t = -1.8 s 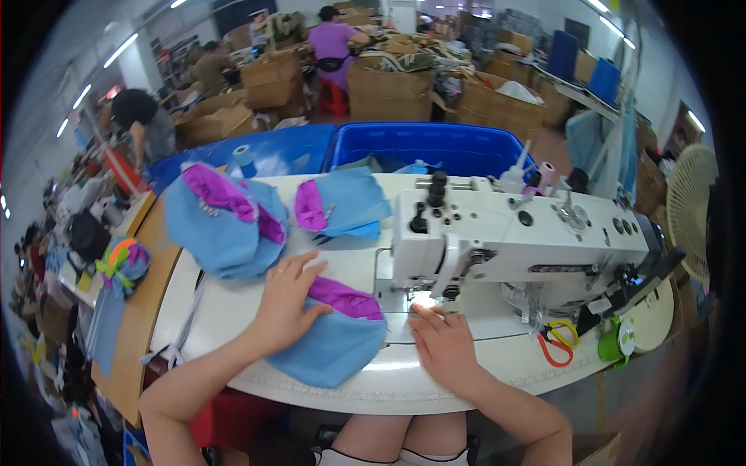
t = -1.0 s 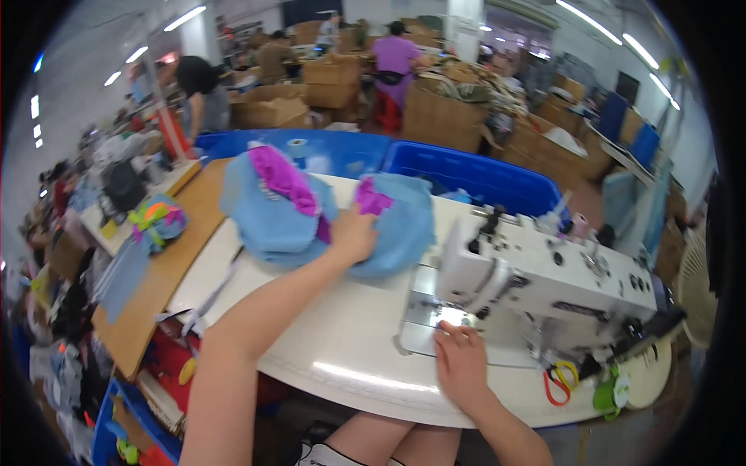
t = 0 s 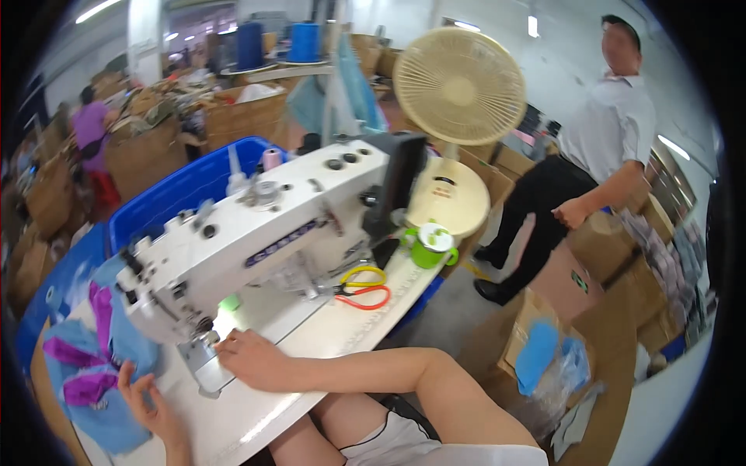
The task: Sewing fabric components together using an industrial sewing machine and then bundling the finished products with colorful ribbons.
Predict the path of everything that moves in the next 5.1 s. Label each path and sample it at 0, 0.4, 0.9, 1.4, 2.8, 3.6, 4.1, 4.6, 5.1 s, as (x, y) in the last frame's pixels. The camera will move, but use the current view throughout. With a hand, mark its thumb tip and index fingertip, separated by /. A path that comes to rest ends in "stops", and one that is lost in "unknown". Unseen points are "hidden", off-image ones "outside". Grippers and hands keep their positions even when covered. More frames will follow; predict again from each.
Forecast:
scissors with red and yellow handles: (353, 288) (353, 288) (353, 288) (361, 293) (219, 283) (273, 397) (294, 348) (294, 346) (264, 363)
left hand: (153, 385)/(151, 379) (158, 387)/(161, 384) (165, 383)/(168, 380) (172, 381)/(175, 378) (178, 377)/(181, 375) (182, 375)/(184, 374) (187, 371)/(190, 371) stops
right hand: (238, 367)/(229, 356) (256, 346)/(249, 340) (333, 303)/(329, 296) (387, 297)/(381, 281) (286, 258)/(248, 285) (325, 393)/(310, 372) (323, 336)/(317, 324) (326, 333)/(320, 320) (313, 339)/(311, 323)

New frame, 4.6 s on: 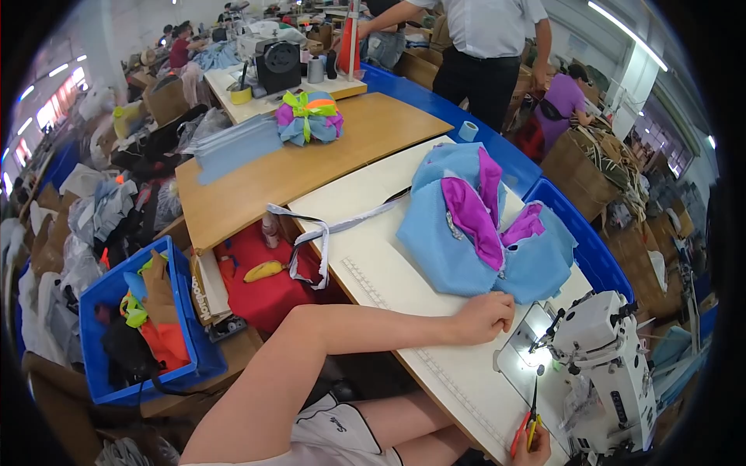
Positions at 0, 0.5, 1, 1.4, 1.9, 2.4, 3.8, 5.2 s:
blue fabric piece with purple trim: (536, 250) (536, 250) (536, 250) (536, 250) (536, 250) (527, 273) hidden hidden
large stack of blue and purple fabric pieces: (452, 219) (452, 219) (452, 219) (443, 227) (430, 219) (457, 236) (474, 206) (418, 196)
small stack of blue and purple fabric pieces: hidden hidden hidden hidden hidden hidden (511, 281) (532, 269)
scissors with red and yellow handles: (532, 419) (540, 411) (540, 407) (547, 413) stops
left hand: (498, 323)/(500, 329) (497, 324)/(500, 328) (506, 282)/(517, 253) (428, 240)/(453, 181) (410, 191)/(422, 164) (444, 236)/(446, 188) (435, 197)/(427, 190) (403, 197)/(397, 186)
right hand: (522, 433)/(531, 426) (533, 431)/(541, 425) (532, 435)/(540, 427) (506, 358)/(519, 322) (488, 292)/(503, 272) (515, 277)/(559, 268) (511, 201)/(524, 191) (517, 271)/(529, 261)

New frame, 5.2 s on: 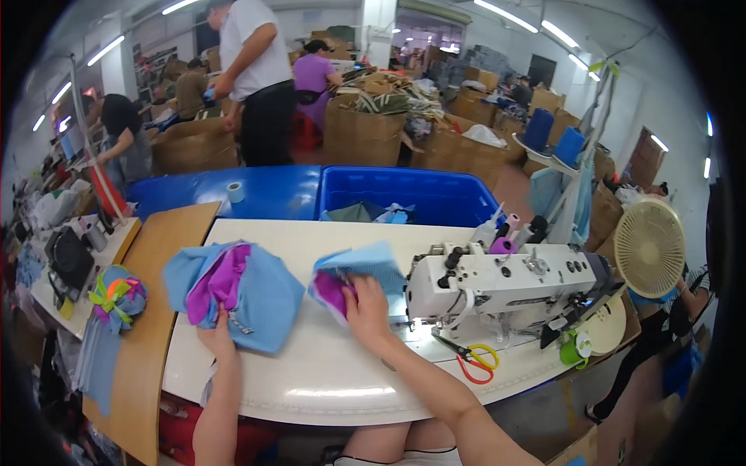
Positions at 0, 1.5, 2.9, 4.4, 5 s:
large stack of blue and purple fabric pieces: (234, 292) (99, 261) (213, 311) (293, 354) (266, 311)
white and dark fabric ribbon: (210, 384) (210, 384) (210, 384) (226, 270) (271, 333)
left hand: (223, 306)/(213, 300) (98, 305)/(106, 291) (206, 320)/(185, 316) (259, 348)/(258, 334) (228, 320)/(230, 313)
right hand: (346, 292)/(349, 275) (244, 351)/(235, 323) (240, 268)/(247, 275) (211, 249)/(209, 249) (278, 351)/(266, 353)

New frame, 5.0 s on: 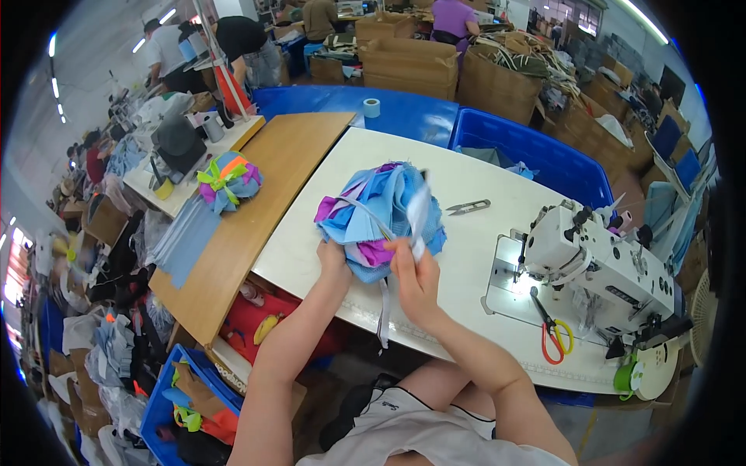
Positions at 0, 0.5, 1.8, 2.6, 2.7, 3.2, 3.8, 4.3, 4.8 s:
large stack of blue and purple fabric pieces: (380, 219) (383, 217) (367, 223) (401, 249) stops
white and dark fabric ribbon: (390, 233) (396, 263) (319, 228) (398, 252) (399, 251) (410, 255) (414, 270) (411, 258) (367, 313)
left hand: (340, 219)/(342, 214) (343, 211)/(343, 210) (317, 197)/(314, 193) (379, 257)/(380, 262) (381, 250)/(386, 255) (414, 220)/(414, 225) (416, 260)/(408, 254) (393, 241)/(395, 239) (389, 251)/(395, 241)
right hand: (396, 249)/(381, 250) (388, 321)/(384, 318) (343, 202)/(360, 195) (401, 228)/(387, 243) (416, 225)/(394, 240) (389, 249)/(385, 251) (441, 219)/(412, 226) (405, 257)/(404, 253) (364, 312)/(349, 281)

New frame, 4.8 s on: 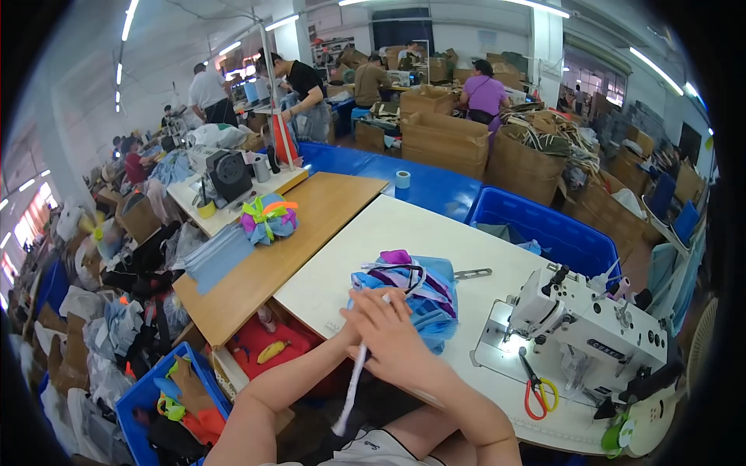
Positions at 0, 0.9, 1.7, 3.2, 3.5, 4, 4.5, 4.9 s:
white and dark fabric ribbon: (364, 344) (393, 304) (398, 301) (414, 293) (411, 297) (399, 286) (405, 285) (393, 280)
left hand: (393, 301)/(399, 294) (395, 301)/(397, 303) (404, 298)/(405, 289) (387, 312)/(398, 314) (352, 302)/(357, 322) (342, 247)/(349, 264) (359, 267)/(360, 273) (370, 265)/(377, 266)
right hand: (362, 341)/(354, 312) (406, 282)/(403, 280) (409, 276)/(402, 272) (471, 231)/(455, 231) (476, 242)/(464, 245) (487, 271)/(473, 267) (466, 291)/(467, 293) (456, 286)/(450, 286)

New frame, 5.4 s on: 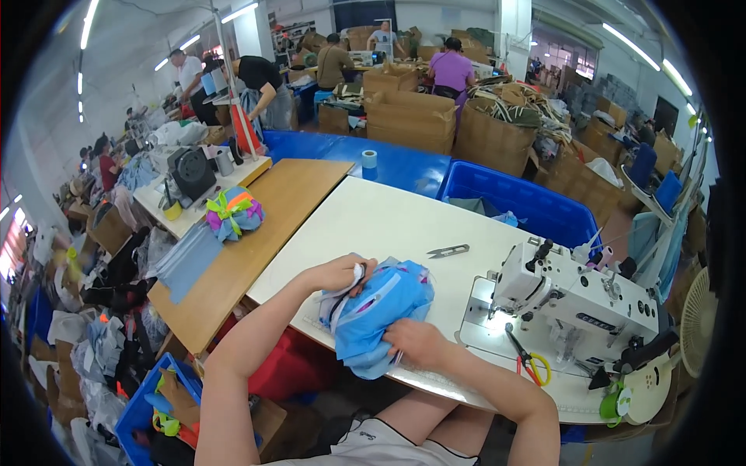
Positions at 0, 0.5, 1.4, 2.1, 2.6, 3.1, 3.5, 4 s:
white and dark fabric ribbon: (345, 291) (402, 291) (410, 296) (416, 298) (421, 305) (428, 306) (431, 296) (437, 299)
left hand: (372, 274)/(361, 280) (416, 244)/(407, 273) (417, 302)/(417, 305) (419, 293)/(423, 295) (413, 307)/(416, 300) (421, 297)/(421, 293) (424, 299)/(421, 297) (413, 322)/(410, 321)
right hand: (394, 344)/(391, 337) (406, 305)/(410, 305) (419, 294)/(419, 283) (424, 303)/(429, 300) (415, 317)/(421, 300) (420, 315)/(426, 309) (437, 294)/(431, 298) (437, 295)/(435, 296)

